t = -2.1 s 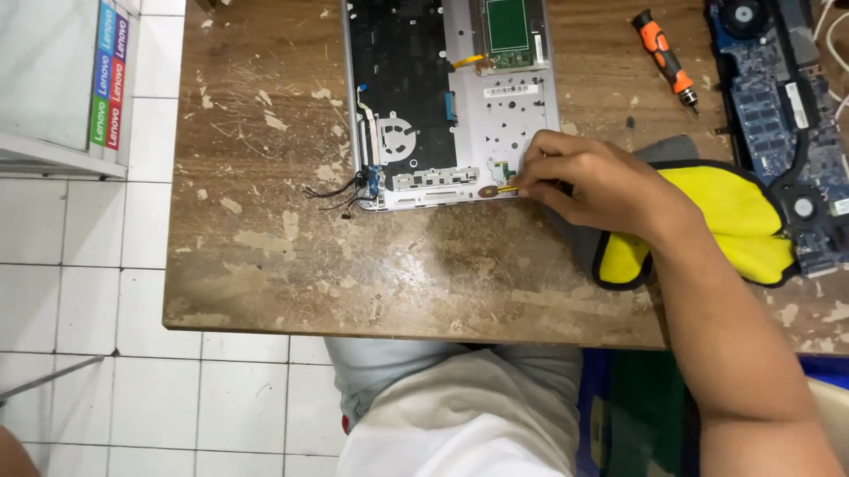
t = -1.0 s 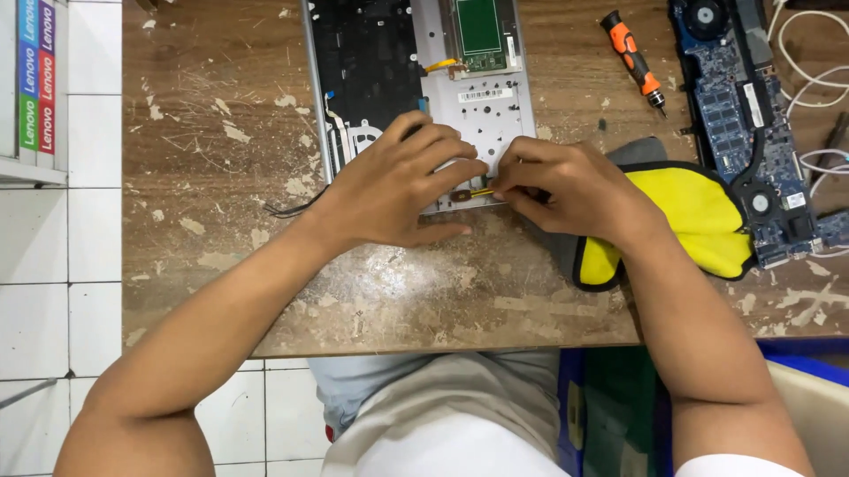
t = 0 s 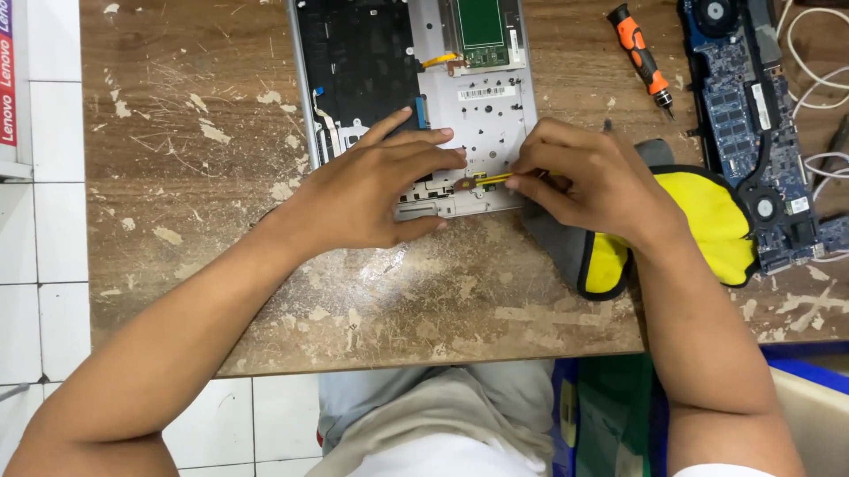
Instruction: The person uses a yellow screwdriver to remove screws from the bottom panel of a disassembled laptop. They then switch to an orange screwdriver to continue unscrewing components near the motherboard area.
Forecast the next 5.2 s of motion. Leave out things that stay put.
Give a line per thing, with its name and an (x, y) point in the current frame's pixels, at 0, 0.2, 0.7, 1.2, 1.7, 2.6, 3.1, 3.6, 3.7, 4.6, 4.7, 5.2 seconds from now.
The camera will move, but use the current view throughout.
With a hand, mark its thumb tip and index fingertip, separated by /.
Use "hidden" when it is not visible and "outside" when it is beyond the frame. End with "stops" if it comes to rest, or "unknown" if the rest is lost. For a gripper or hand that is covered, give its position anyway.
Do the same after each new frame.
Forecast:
small yellow-handled brush: (499, 179) (499, 193) (480, 195) (489, 201) (495, 201) (508, 176) (520, 172) (527, 179) (523, 174) (510, 171) (512, 187) (514, 177)
left hand: (443, 230)/(463, 162) (443, 231)/(463, 162) (436, 235)/(466, 163) (440, 237)/(465, 164) (440, 236)/(468, 169) (441, 232)/(468, 175) (444, 230)/(469, 178) (447, 230)/(473, 177) (446, 231)/(473, 176) (445, 232)/(476, 157) (446, 233)/(474, 161) (444, 231)/(469, 173)
right hand: (511, 179)/(523, 176) (502, 193)/(519, 192) (490, 194)/(503, 194) (499, 202)/(511, 200) (512, 198)/(522, 196) (520, 181)/(538, 180) (526, 182)/(543, 183) (533, 176)/(556, 177) (530, 180)/(552, 182) (515, 180)/(537, 183) (517, 179)/(535, 182) (520, 188)/(539, 188)

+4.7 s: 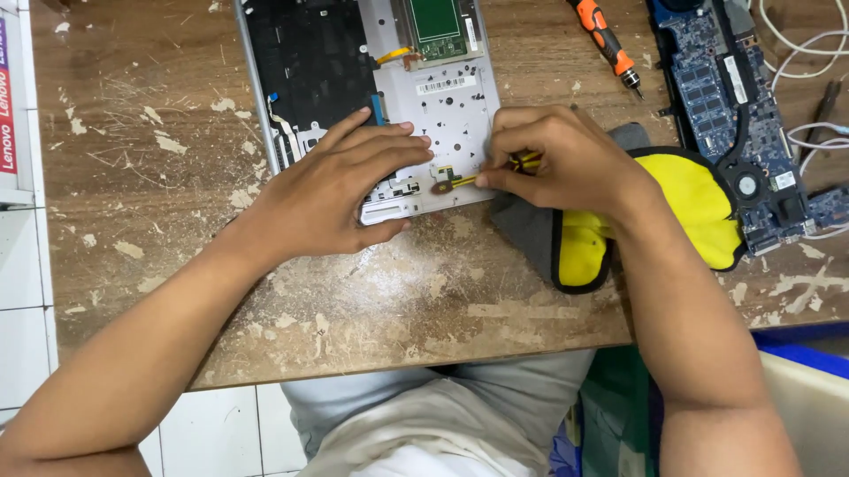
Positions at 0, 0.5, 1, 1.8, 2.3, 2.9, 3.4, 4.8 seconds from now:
small yellow-handled brush: (472, 179) (474, 169) (474, 179) (334, 202) (323, 191) (326, 187) (324, 179) (324, 200)
left hand: (408, 230)/(430, 155) (406, 229)/(427, 167) (406, 232)/(427, 167) (344, 117)/(336, 125) (340, 116)/(333, 124) (331, 104)/(328, 124) (323, 96)/(323, 124) (336, 102)/(334, 121)
right hand: (477, 171)/(496, 173) (481, 180)/(501, 179) (482, 177)/(499, 175) (350, 198)/(351, 193) (332, 183)/(343, 185) (340, 188)/(350, 183) (334, 186)/(353, 183) (329, 198)/(351, 198)

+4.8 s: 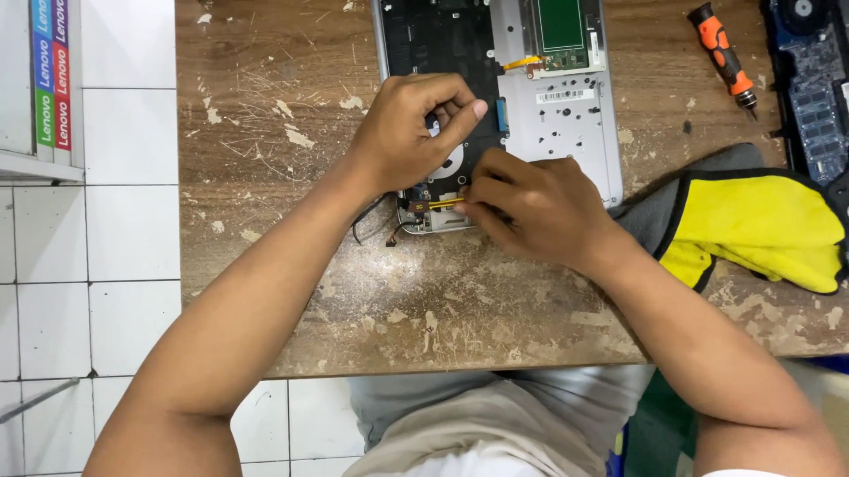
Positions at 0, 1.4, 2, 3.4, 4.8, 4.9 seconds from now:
left hand: (484, 109)/(473, 127) (483, 111)/(474, 129) (484, 111)/(472, 130) (483, 105)/(469, 127) (456, 78)/(473, 123) (457, 77)/(473, 123)
right hand: (460, 202)/(479, 203) (460, 202)/(478, 198) (464, 221)/(482, 219) (464, 190)/(478, 190) (471, 199)/(484, 202) (472, 200)/(485, 203)

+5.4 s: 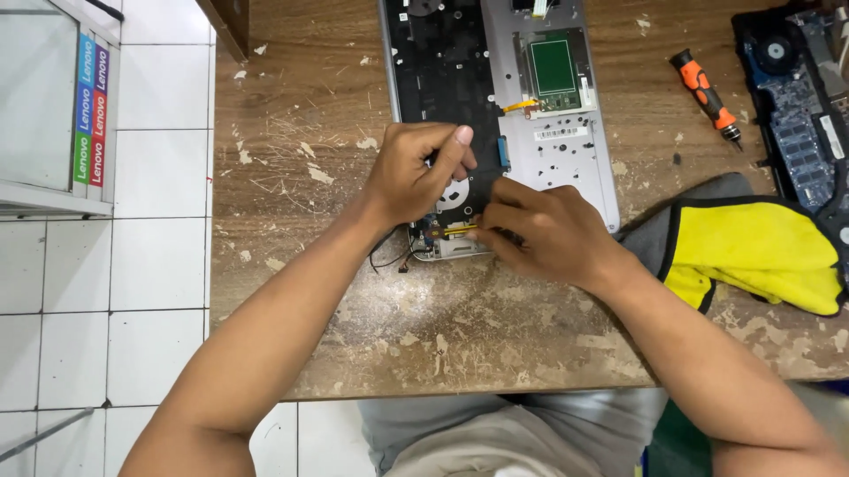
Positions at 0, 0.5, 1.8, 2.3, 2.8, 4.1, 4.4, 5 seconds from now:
small yellow-handled brush: (467, 229) (463, 221) (462, 220) (450, 217) (462, 220) (464, 227) (463, 232) (470, 225)
left hand: (464, 126)/(471, 167) (466, 132)/(463, 178) (473, 146)/(436, 194) (472, 145)/(432, 194) (480, 152)/(441, 195) (488, 155)/(443, 197) stops
right hand: (475, 229)/(491, 233) (478, 229)/(491, 230) (476, 222)/(486, 223) (467, 220)/(485, 216) (472, 223)/(487, 225) (473, 233)/(488, 233) (476, 235)/(491, 235) (483, 222)/(499, 227)

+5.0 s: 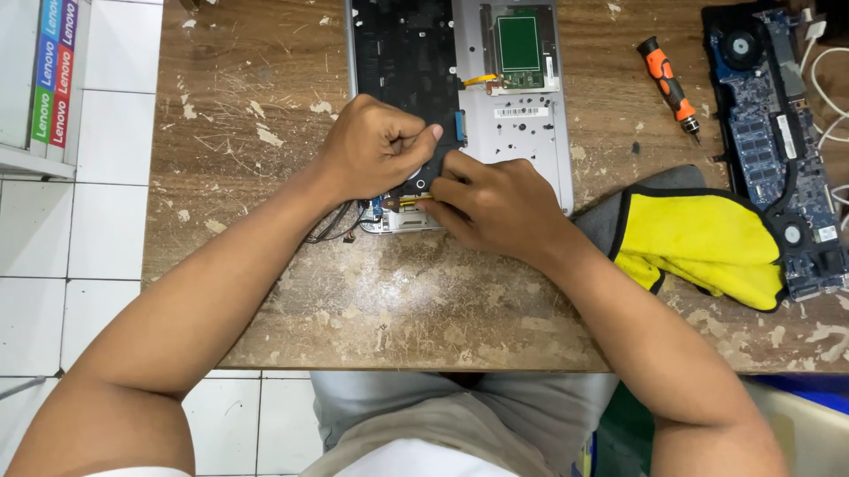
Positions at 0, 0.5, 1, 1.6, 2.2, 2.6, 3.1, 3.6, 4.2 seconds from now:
small yellow-handled brush: (418, 197) (421, 195) (418, 196) (401, 195) (389, 202) (383, 193) (390, 201) stops
left hand: (440, 127)/(394, 169) (440, 132)/(398, 170) (440, 130)/(397, 168) (426, 107)/(393, 158) (428, 103)/(390, 155) (427, 105)/(391, 155) (429, 106)/(391, 154) (383, 75)/(399, 139) (371, 73)/(400, 140)
right hand: (431, 195)/(447, 202) (422, 193)/(454, 192) (419, 196)/(451, 197) (405, 205)/(433, 209) (388, 212)/(410, 228) (386, 212)/(402, 223) (392, 210)/(414, 223) stops

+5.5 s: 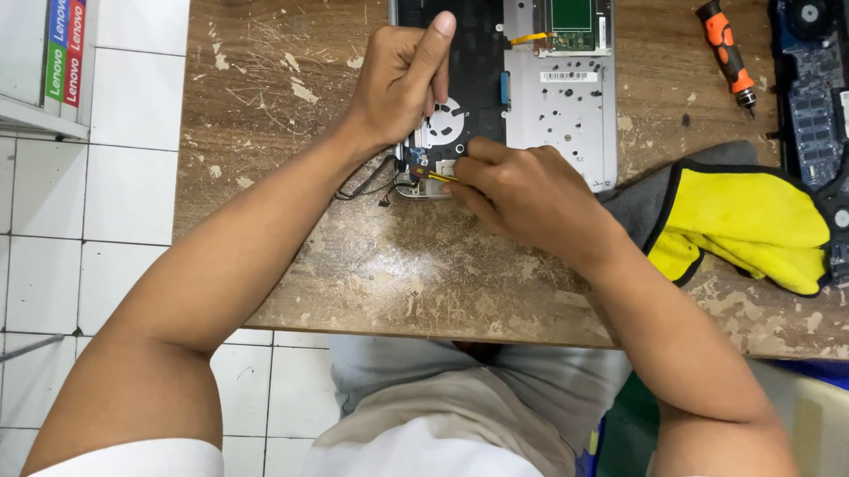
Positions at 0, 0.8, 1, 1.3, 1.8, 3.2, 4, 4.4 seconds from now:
small yellow-handled brush: (444, 178) (432, 176) (450, 178) (462, 178) (479, 175) (475, 187) (481, 187) (490, 186)
right hand: (454, 188)/(478, 195) (442, 188)/(466, 191) (456, 186)/(480, 191) (467, 184)/(493, 193) (491, 178)/(519, 179) (480, 188)/(512, 182) (486, 190)/(515, 185) (496, 193)/(527, 189)

